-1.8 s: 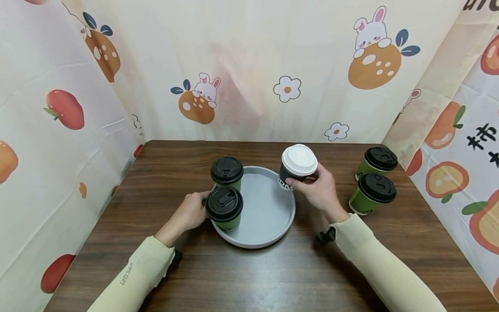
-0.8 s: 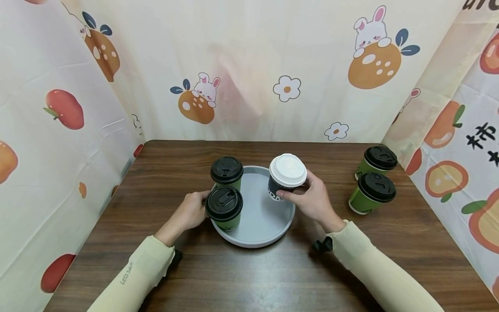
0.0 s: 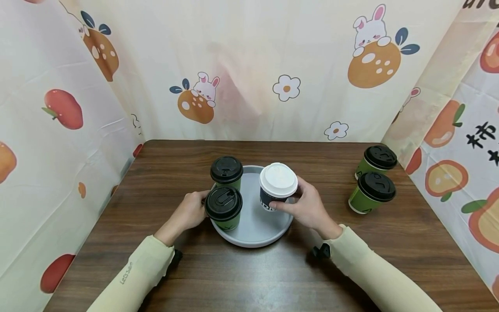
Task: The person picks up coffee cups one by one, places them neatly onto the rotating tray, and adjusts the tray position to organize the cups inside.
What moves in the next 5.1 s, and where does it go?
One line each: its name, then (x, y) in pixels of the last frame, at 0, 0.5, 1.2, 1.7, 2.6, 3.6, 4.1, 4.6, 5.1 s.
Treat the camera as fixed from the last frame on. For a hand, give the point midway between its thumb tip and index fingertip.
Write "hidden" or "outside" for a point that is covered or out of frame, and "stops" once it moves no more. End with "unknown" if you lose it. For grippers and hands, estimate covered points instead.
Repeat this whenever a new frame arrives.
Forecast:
dark coffee cup with white lid: (277, 186) (271, 195) (265, 206) (263, 211) (262, 217) stops
right hand: (275, 191) (270, 200) (264, 215) (263, 219) (262, 224) (264, 226) (270, 222) (278, 217) (283, 205)

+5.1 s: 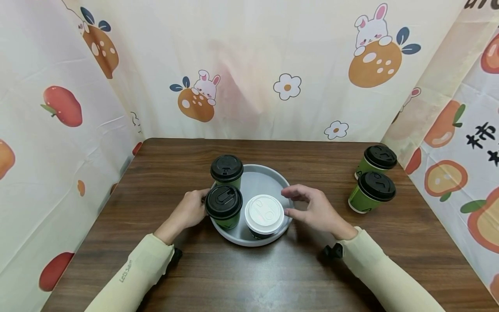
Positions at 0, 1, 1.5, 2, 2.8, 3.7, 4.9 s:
left hand: (213, 201) (214, 200) (213, 202) (214, 199) (214, 201) (212, 196) (202, 191)
right hand: (283, 204) (285, 181) (285, 173) (282, 170) (277, 173) (277, 175) (281, 178)

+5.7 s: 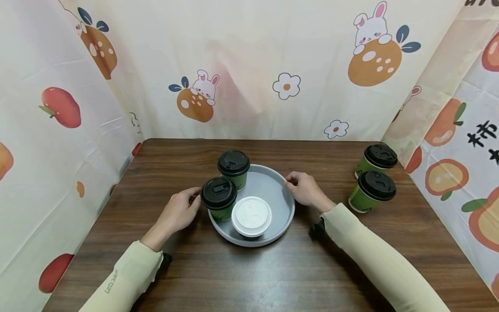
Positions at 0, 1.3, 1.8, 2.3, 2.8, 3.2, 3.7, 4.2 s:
dark coffee cup with white lid: (251, 218) (241, 217) (239, 217) (237, 215) (234, 214) (231, 214) (228, 213) (225, 211)
green coffee cup with black lid: (220, 198) (218, 190) (218, 187) (219, 185) (220, 182) (220, 181) (221, 178) (223, 176)
green coffee cup with black lid: (235, 169) (242, 167) (244, 166) (246, 166) (249, 166) (250, 167) (252, 167) (255, 167)
left hand: (201, 193) (200, 196) (202, 200) (207, 203) (209, 204) (207, 208) (208, 205) (207, 203)
right hand: (285, 183) (291, 193) (292, 196) (293, 198) (294, 203) (293, 207) (293, 212) (293, 217)

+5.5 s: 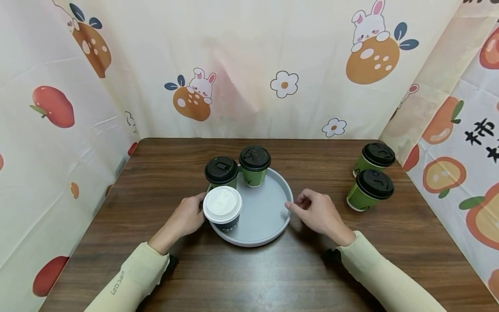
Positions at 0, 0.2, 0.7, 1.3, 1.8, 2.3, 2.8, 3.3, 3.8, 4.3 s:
right hand: (293, 206) (297, 201) (311, 192) (331, 190) (353, 181) (373, 175) (382, 178) (385, 180) (386, 186) (380, 190)

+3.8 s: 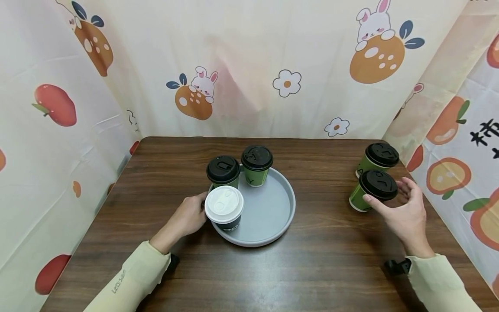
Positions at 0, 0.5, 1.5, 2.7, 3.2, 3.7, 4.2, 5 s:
green coffee cup with black lid: (373, 191) (373, 191) (374, 191) (367, 190) (361, 190) (357, 190) (351, 191) (336, 191)
right hand: (389, 186) (384, 191) (371, 194) (364, 195) (359, 193) (353, 194) (347, 194) (333, 194)

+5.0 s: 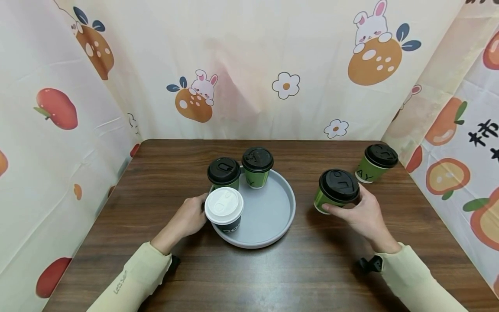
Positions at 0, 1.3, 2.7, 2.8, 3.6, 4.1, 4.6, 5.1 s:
green coffee cup with black lid: (336, 192) (321, 191) (301, 192) (300, 192) (291, 194) (285, 197) (280, 202) (275, 206)
right hand: (333, 195) (317, 194) (296, 197) (295, 197) (286, 198) (280, 202) (276, 207) (271, 213)

